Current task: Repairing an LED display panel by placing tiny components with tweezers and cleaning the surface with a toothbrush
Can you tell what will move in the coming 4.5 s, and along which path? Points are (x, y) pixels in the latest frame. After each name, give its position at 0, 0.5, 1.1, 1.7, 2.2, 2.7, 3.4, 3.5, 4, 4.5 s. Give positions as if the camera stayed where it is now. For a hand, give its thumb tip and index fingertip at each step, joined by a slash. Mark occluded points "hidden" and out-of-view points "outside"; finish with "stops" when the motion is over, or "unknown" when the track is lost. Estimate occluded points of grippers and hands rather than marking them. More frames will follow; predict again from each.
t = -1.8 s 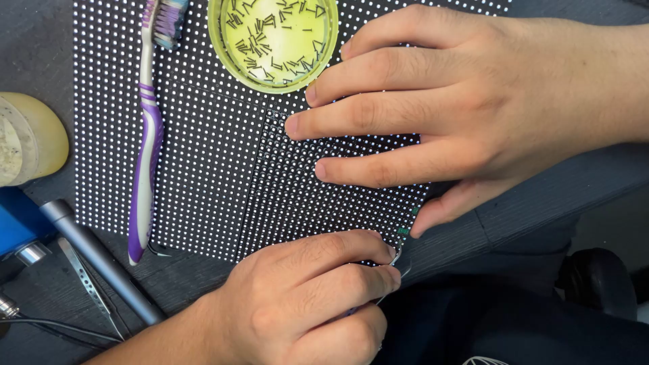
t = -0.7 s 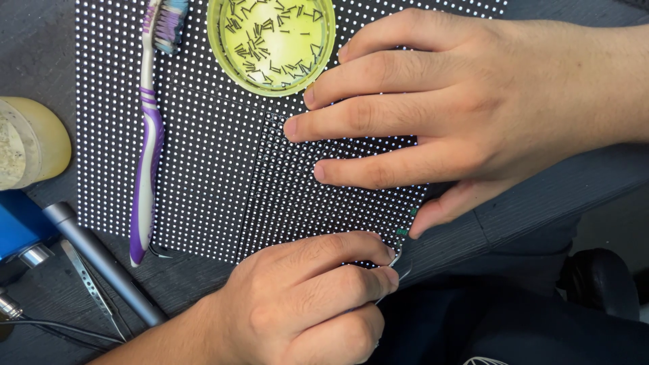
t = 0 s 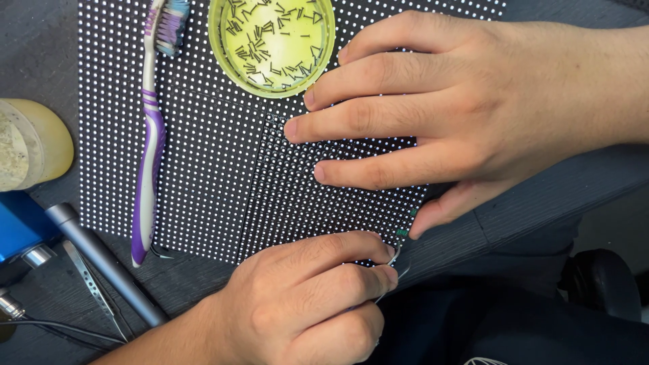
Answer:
silver curved tweezers with holes: (389, 281) (390, 283) (388, 289) (383, 289) (344, 310) (284, 235) (211, 182) stops
black curved tweezers: (157, 250) (157, 250) (157, 250) (157, 250) (157, 250) (157, 250) (157, 250) (157, 250) (157, 250) (131, 309)
left hand: (375, 298)/(361, 317) (380, 303)/(366, 313) (383, 291)/(369, 310) (389, 294)/(369, 305) (380, 281)/(360, 298) (252, 315)/(274, 300) (132, 313)/(76, 287) (57, 308)/outside outside/(94, 350) (118, 343)/(109, 350)
right hand: (396, 241)/(330, 164) (402, 242)/(332, 161) (401, 239)/(339, 163) (403, 236)/(345, 162) (420, 214)/(347, 158) (411, 242)/(320, 176) outside/(212, 304) outside/(197, 292) outside/(165, 286) outside/(117, 340)

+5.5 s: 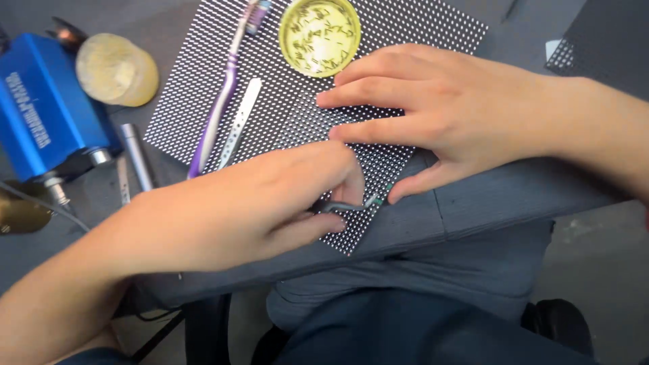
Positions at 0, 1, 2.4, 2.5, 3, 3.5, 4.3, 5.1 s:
left hand: (331, 228)/(337, 213) (359, 172)/(367, 179) (402, 200)/(369, 220) (406, 204)/(379, 221) (421, 241)/(389, 264) (400, 219)/(386, 231) (373, 200)/(382, 197) (382, 203)/(373, 205)
right hand: (386, 200)/(336, 134) (383, 188)/(349, 123) (399, 189)/(362, 130) (398, 190)/(363, 129) (396, 173)/(367, 144) (398, 187)/(368, 146) (400, 200)/(366, 134) (400, 202)/(368, 138)

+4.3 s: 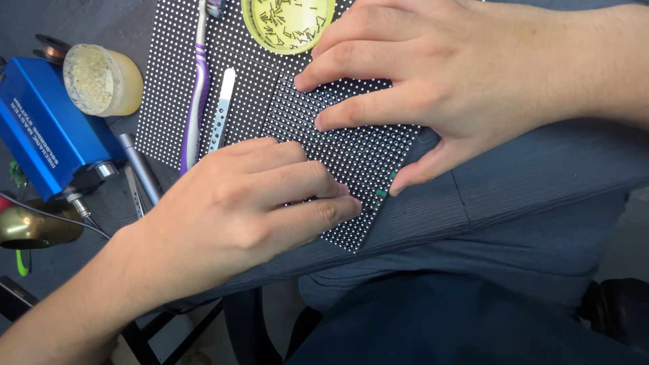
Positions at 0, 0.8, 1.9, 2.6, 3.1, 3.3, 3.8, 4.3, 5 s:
left hand: (339, 205)/(351, 200) (356, 205)/(345, 208) (437, 284)/(402, 296) (367, 226)/(372, 218) (357, 196)/(358, 200) (362, 197)/(361, 196) (374, 184)/(342, 213) (391, 233)/(368, 276) (346, 210)/(349, 232)
right hand: (389, 193)/(332, 119) (392, 195)/(336, 123) (404, 209)/(348, 141) (399, 187)/(332, 130) (399, 182)/(332, 124) (395, 180)/(332, 124) (399, 180)/(337, 124) (395, 198)/(338, 138) (402, 188)/(328, 151)

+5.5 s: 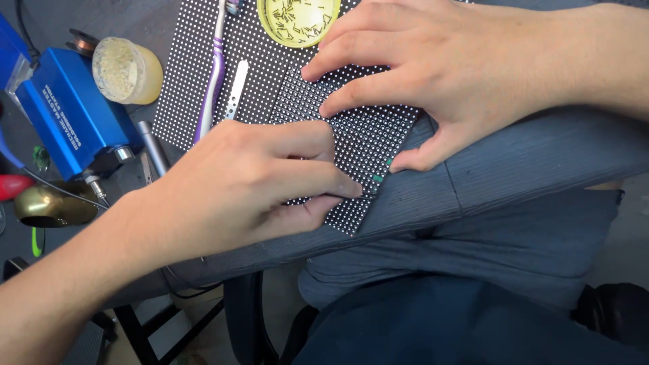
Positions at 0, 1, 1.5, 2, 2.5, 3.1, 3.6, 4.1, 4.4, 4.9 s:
left hand: (336, 194)/(352, 192) (340, 195)/(360, 197) (329, 197)/(357, 215) (422, 227)/(438, 247) (392, 188)/(397, 213) (348, 193)/(352, 190) (342, 199)/(345, 194) (333, 193)/(343, 216) (388, 216)/(398, 242) (420, 223)/(446, 220)
right hand: (396, 166)/(333, 113) (396, 170)/(335, 112) (394, 158)/(332, 121) (375, 167)/(330, 128) (385, 147)/(331, 123) (391, 175)/(338, 120) (390, 177)/(336, 123) (388, 166)/(337, 120) (383, 160)/(330, 128) (372, 158)/(328, 133)

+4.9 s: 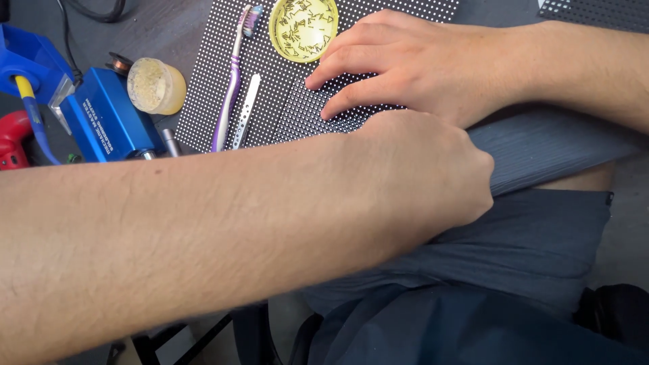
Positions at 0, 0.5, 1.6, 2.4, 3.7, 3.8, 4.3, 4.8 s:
black curved tweezers: hidden (378, 170) (346, 156) hidden (337, 159) (333, 162) hidden hidden
left hand: (409, 196)/(433, 197) (340, 154)/(340, 179) (343, 164)/(342, 168) (417, 190)/(431, 191) (336, 171)/(354, 165) (334, 172)/(350, 170) (336, 167)/(338, 171) (355, 185)/(359, 197)
right hand: (366, 140)/(328, 119) (387, 174)/(329, 107) (380, 164)/(331, 111) (358, 128)/(321, 112) (384, 164)/(331, 112) (386, 162)/(327, 109) (385, 158)/(329, 109) (377, 146)/(331, 112)

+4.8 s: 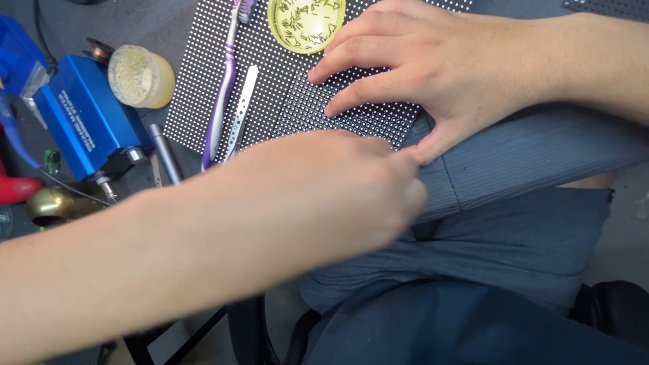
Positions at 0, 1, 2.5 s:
silver curved tweezers with holes: (240, 113) (240, 113) (234, 124)
left hand: (362, 194)/(366, 206) (402, 299)/(410, 251) (248, 118)/(244, 98)
right hand: (385, 150)/(337, 114) (388, 168)/(328, 120) (384, 149)/(331, 92)

